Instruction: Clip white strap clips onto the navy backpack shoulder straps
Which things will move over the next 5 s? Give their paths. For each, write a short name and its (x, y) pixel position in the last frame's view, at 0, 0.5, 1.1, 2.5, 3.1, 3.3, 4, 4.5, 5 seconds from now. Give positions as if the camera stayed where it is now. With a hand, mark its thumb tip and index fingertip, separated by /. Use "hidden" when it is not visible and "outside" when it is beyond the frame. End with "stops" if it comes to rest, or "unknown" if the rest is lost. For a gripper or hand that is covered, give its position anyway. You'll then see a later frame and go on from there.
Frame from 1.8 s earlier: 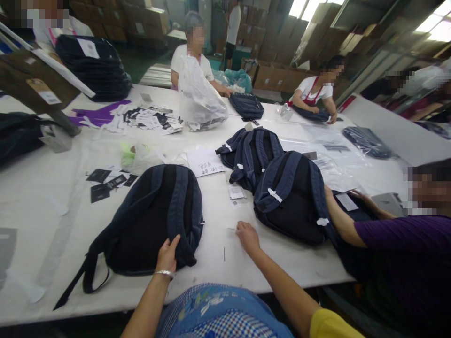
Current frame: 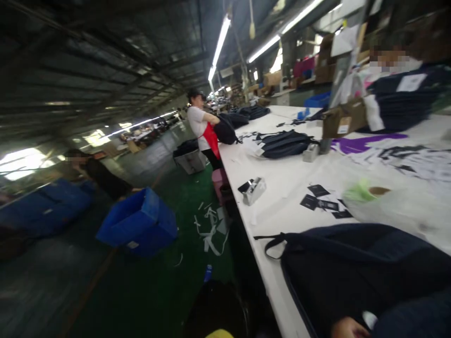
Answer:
navy backpack: (366, 280) (372, 291) (358, 285) (356, 283) (355, 286) (355, 287) (357, 287) (357, 288) (359, 285)
white strap clip: (370, 320) (361, 322) (367, 328) outside outside outside (370, 334) (370, 332) (375, 335)
left hand: outside/(376, 334) outside outside outside outside/(349, 309) outside/(335, 300) outside/(363, 323) outside/(372, 332) outside/(375, 336)

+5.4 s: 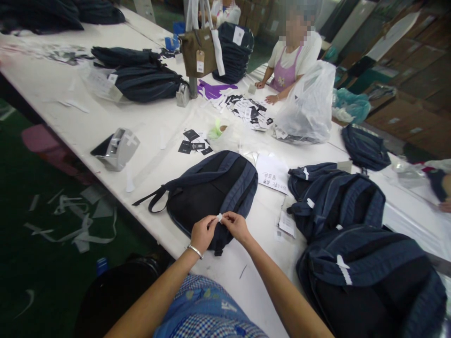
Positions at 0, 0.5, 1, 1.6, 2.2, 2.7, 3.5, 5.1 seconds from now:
white strap clip: (219, 218) (219, 219) (222, 218) (219, 218) (222, 219) (222, 222) (229, 220) (227, 224)
left hand: (218, 221)/(220, 218) (219, 218)/(217, 214) (219, 217)/(216, 210) (215, 215)/(214, 212) (219, 217)/(220, 220) (223, 221)/(220, 219) (235, 226)/(231, 213) (231, 230)/(227, 222)
right hand: (222, 218)/(221, 220) (220, 221)/(223, 218) (223, 216)/(222, 222) (224, 218)/(222, 220) (228, 225)/(225, 226) (228, 227)/(225, 229) (282, 257)/(283, 253) (233, 221)/(233, 214)

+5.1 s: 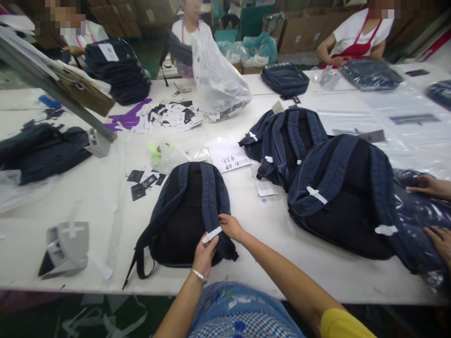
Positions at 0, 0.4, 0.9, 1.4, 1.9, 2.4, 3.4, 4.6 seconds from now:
navy backpack: (190, 213) (188, 214) (190, 216) (190, 216) (187, 222) (185, 223) (84, 264) (147, 231)
white strap clip: (212, 234) (210, 229) (212, 234) (221, 233) (230, 230) (207, 239) stops
left hand: (217, 236)/(213, 230) (215, 232)/(210, 226) (219, 240)/(210, 233) (219, 222)/(218, 209) (225, 243)/(224, 228) (146, 248)/(146, 236) (83, 242)/(95, 224) (144, 230)/(155, 217)
right hand: (217, 226)/(213, 220) (211, 216)/(208, 216) (212, 224)/(215, 207) (220, 266)/(216, 244) (280, 216)/(285, 208) (287, 221)/(294, 221) (67, 215)/(72, 209) (104, 184)/(103, 186)

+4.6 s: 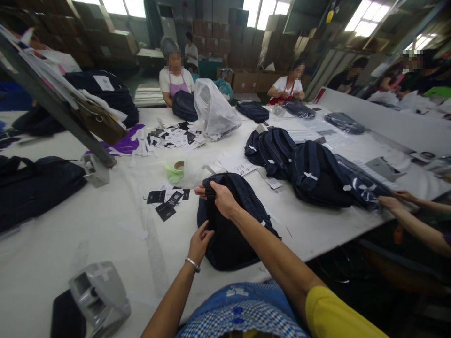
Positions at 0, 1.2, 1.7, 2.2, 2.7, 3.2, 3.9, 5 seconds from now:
left hand: (213, 231)/(209, 223) (206, 222)/(210, 219) (216, 224)/(218, 222) (219, 220)/(220, 221) (221, 225)/(220, 218) (218, 230)/(217, 235) (226, 227)/(223, 230) (224, 233)/(220, 230)

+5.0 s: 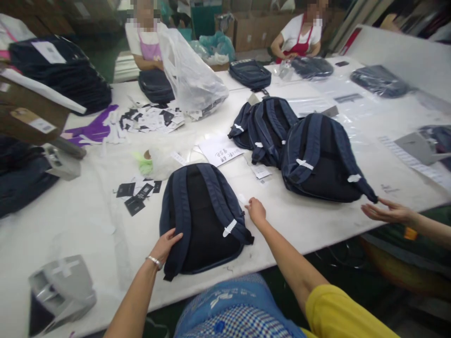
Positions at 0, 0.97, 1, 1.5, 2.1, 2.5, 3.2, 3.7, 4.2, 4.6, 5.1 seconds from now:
navy backpack: (202, 217) (195, 220) (194, 220) (193, 220) (188, 220) (189, 220) (191, 220) (189, 221) (187, 222) (187, 220) (191, 224)
white strap clip: (244, 201) (215, 222) (207, 230) (187, 233) (163, 236) (172, 236) (170, 236) (167, 236) stops
left hand: (185, 232)/(185, 227) (178, 234)/(180, 228) (177, 234)/(179, 227) (174, 235)/(173, 223) (169, 239)/(173, 235) (172, 238)/(172, 236) (172, 238)/(171, 232) (162, 240)/(166, 234) (162, 242)/(166, 236) (162, 239)/(167, 235) (164, 236)/(166, 238)
right hand: (248, 205)/(249, 203) (218, 224)/(220, 226) (211, 231)/(214, 233) (170, 243)/(172, 243) (169, 243)/(172, 240) (178, 242)/(181, 235) (182, 241)/(175, 242) (168, 236)/(172, 237) (166, 237)/(170, 237) (162, 240)/(168, 235) (168, 239)/(169, 241)

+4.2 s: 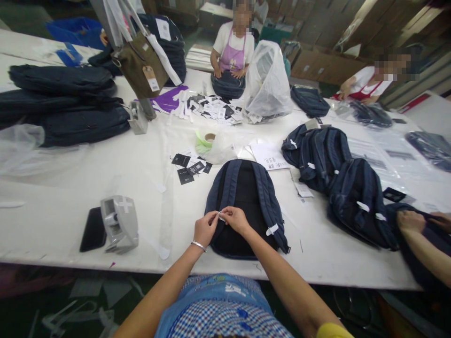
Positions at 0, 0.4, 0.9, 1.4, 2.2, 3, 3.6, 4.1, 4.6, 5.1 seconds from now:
white strap clip: (221, 216) (218, 213) (219, 215) (218, 215) (221, 215) (227, 218) (228, 219) stops
left hand: (218, 217)/(221, 214) (217, 214)/(219, 213) (218, 212)/(218, 215) (219, 211)/(217, 214) (226, 219)/(224, 210) (224, 216)/(225, 219) (227, 218)/(230, 217) (229, 218)/(227, 219) (230, 217)/(226, 208) (231, 221)/(229, 217)
right hand: (220, 214)/(221, 216) (218, 215)/(221, 213) (223, 217)/(221, 219) (225, 217)/(220, 220) (225, 222)/(229, 218) (228, 222)/(227, 215) (231, 225)/(229, 217) (230, 224)/(229, 216) (231, 222)/(230, 216) (235, 225)/(235, 218)

